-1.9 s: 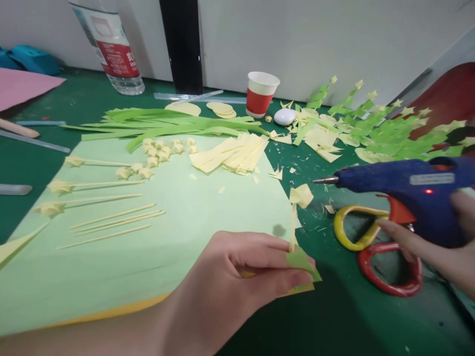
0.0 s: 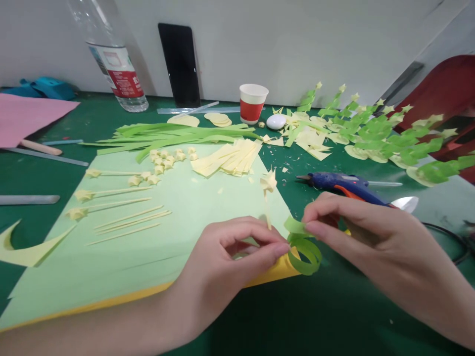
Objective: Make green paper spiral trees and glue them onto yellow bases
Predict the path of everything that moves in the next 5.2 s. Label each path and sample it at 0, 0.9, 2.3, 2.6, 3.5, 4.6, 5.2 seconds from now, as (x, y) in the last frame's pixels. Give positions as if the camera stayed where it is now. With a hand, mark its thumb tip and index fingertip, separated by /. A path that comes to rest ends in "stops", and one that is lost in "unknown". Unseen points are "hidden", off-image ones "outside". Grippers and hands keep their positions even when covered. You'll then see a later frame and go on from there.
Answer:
curled green paper strip: (301, 247) (296, 233) (294, 236) (292, 238) (280, 227) (281, 233) (277, 228)
stick topped with yellow paper star: (267, 202) (288, 220) (294, 229) (295, 231) (296, 234) (308, 250) (299, 242)
left hand: (289, 250)/(290, 262) (298, 272)/(302, 293) (305, 290)/(301, 312) (305, 291)/(302, 318) (304, 293)/(297, 316) (311, 309)/(312, 344) (308, 297)/(308, 328)
right hand: (299, 221)/(308, 240) (293, 214)/(303, 234) (290, 220)/(301, 234) (288, 224)/(311, 241) (286, 232)/(286, 223) (292, 242)/(310, 248) (289, 248)/(283, 209)

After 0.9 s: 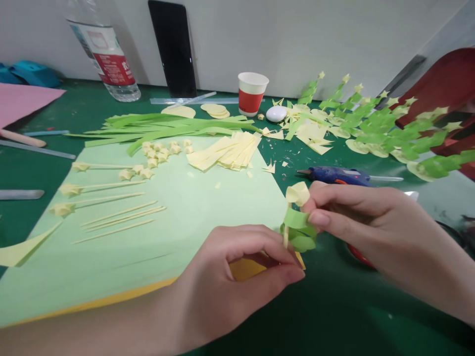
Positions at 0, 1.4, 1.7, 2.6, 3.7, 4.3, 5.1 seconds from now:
curled green paper strip: (299, 229) (296, 233) (295, 235) (281, 223) (283, 230) (278, 225) hidden
stick topped with yellow paper star: (290, 216) (296, 225) (298, 227) (299, 231) (312, 248) (301, 239) hidden
left hand: (301, 270)/(305, 293) (308, 290)/(304, 314) (308, 291)/(305, 320) (307, 293)/(300, 318) (315, 310)/(317, 347) (311, 297)/(312, 331) unknown
right hand: (296, 210)/(307, 231) (292, 217)/(304, 231) (291, 221)/(315, 238) (289, 229)/(288, 219) (295, 240)/(315, 247) (291, 246)/(285, 205) (364, 208)/(349, 216)

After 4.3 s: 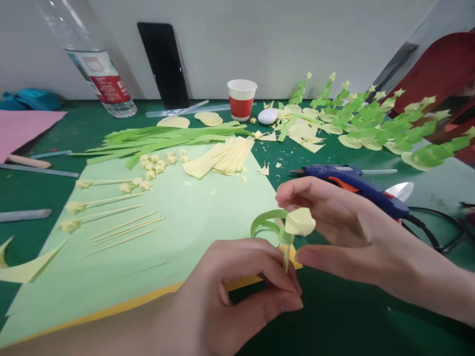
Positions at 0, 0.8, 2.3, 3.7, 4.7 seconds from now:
curled green paper strip: (269, 226) (283, 181) (319, 176) (297, 208) (291, 213)
stick topped with yellow paper star: (291, 239) (307, 220) (342, 183) (351, 193) (334, 194)
right hand: (280, 246)/(274, 207) (334, 208)/(321, 216) (324, 214)/(312, 221) unknown

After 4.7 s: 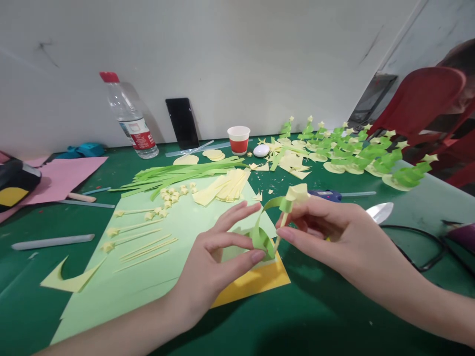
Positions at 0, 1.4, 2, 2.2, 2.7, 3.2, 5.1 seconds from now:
curled green paper strip: (263, 231) (267, 257) (269, 261) (269, 262) (272, 264) (270, 264) (275, 270)
stick topped with yellow paper star: (285, 218) (271, 227) (272, 230) (273, 231) (275, 234) (274, 233) (282, 240)
left hand: (266, 250)/(268, 258) (282, 282)/(290, 279) (284, 286)/(290, 285) (285, 289)/(291, 287) (287, 294)/(294, 292) (288, 290)/(294, 289) (289, 303)/(299, 298)
right hand: (276, 228)/(287, 243) (285, 213)/(281, 219) (293, 212)/(289, 223) (289, 213)/(285, 221) (287, 214)/(289, 228) (294, 213)/(293, 230) (290, 239)/(295, 231)

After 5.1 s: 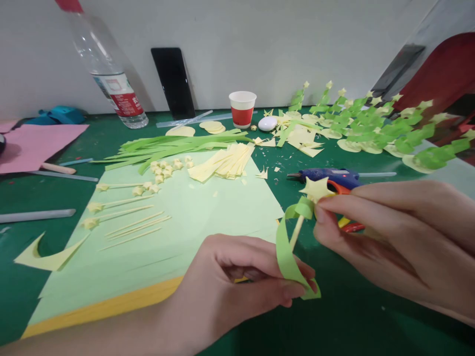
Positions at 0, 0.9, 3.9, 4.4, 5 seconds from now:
curled green paper strip: (288, 257) (295, 269) (288, 258) (274, 236) (286, 261)
stick topped with yellow paper star: (301, 222) (314, 231) (287, 217) (278, 207) (255, 234)
left hand: (305, 295)/(325, 295) (300, 307)/(314, 303) (304, 277)/(312, 272) (289, 256)/(290, 260) unknown
right hand: (316, 221)/(318, 211) (326, 222)/(345, 244) (333, 172)/(330, 189) (320, 148)/(319, 157) (290, 219)/(295, 228)

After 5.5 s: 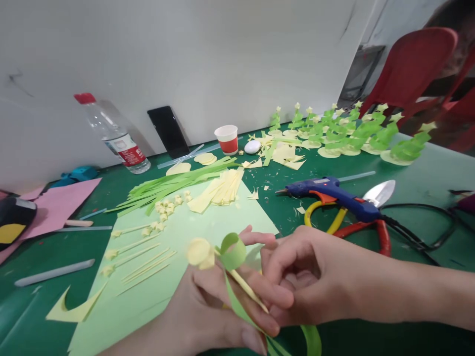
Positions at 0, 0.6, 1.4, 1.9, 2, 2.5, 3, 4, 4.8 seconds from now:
curled green paper strip: (245, 302) (241, 296) (270, 298) (254, 257) (254, 257) (258, 262) (258, 259) (261, 263) (264, 259)
stick topped with yellow paper star: (235, 275) (241, 266) (249, 255) (261, 236) (261, 237) (265, 242) (263, 234) (263, 235) (267, 241)

